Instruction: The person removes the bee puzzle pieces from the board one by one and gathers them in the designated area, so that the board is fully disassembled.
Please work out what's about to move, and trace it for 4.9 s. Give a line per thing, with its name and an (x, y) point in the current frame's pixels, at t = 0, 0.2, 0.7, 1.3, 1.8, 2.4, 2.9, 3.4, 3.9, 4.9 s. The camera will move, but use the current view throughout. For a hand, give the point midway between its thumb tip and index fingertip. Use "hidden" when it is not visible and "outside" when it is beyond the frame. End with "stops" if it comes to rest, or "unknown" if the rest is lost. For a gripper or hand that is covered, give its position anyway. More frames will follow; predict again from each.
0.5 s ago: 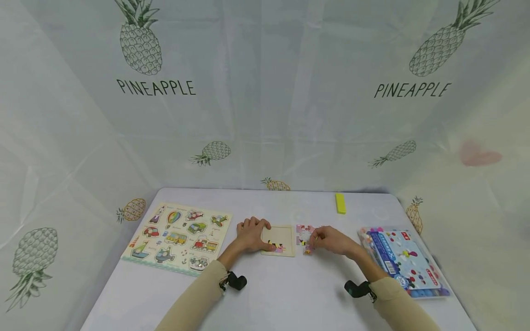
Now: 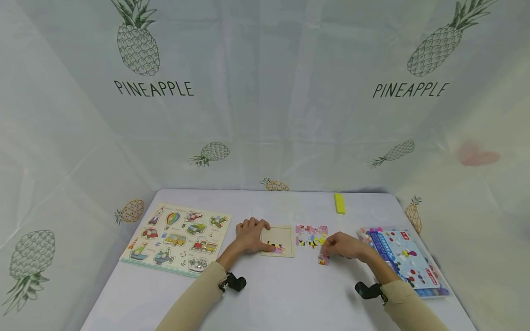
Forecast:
pink puzzle piece with dark marks: (278, 249) (278, 249) (278, 249) (278, 249) (278, 249) (278, 249) (279, 249) (280, 249) (280, 249) (305, 248)
right hand: (327, 256) (329, 256) (330, 252) (329, 252) (327, 251) (291, 252) (280, 250) (281, 251) (280, 251) (312, 249)

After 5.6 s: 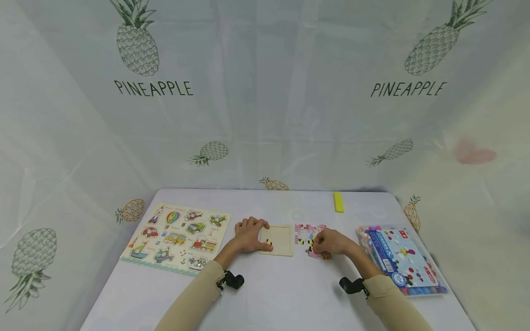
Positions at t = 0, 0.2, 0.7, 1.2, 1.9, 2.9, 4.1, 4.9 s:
right hand: (318, 254) (319, 254) (321, 257) (318, 255) (317, 255) (277, 251) (271, 249) (269, 247)

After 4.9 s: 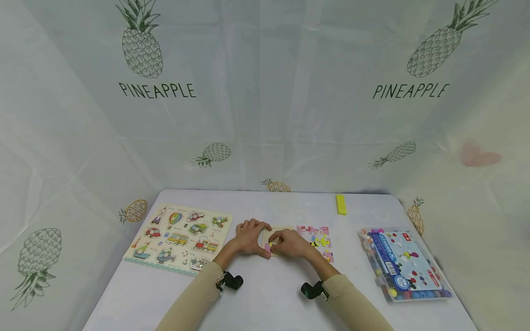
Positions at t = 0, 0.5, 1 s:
pink puzzle piece with bee stripes: (270, 246) (270, 245) (298, 245)
right hand: (271, 248) (274, 243) (302, 242)

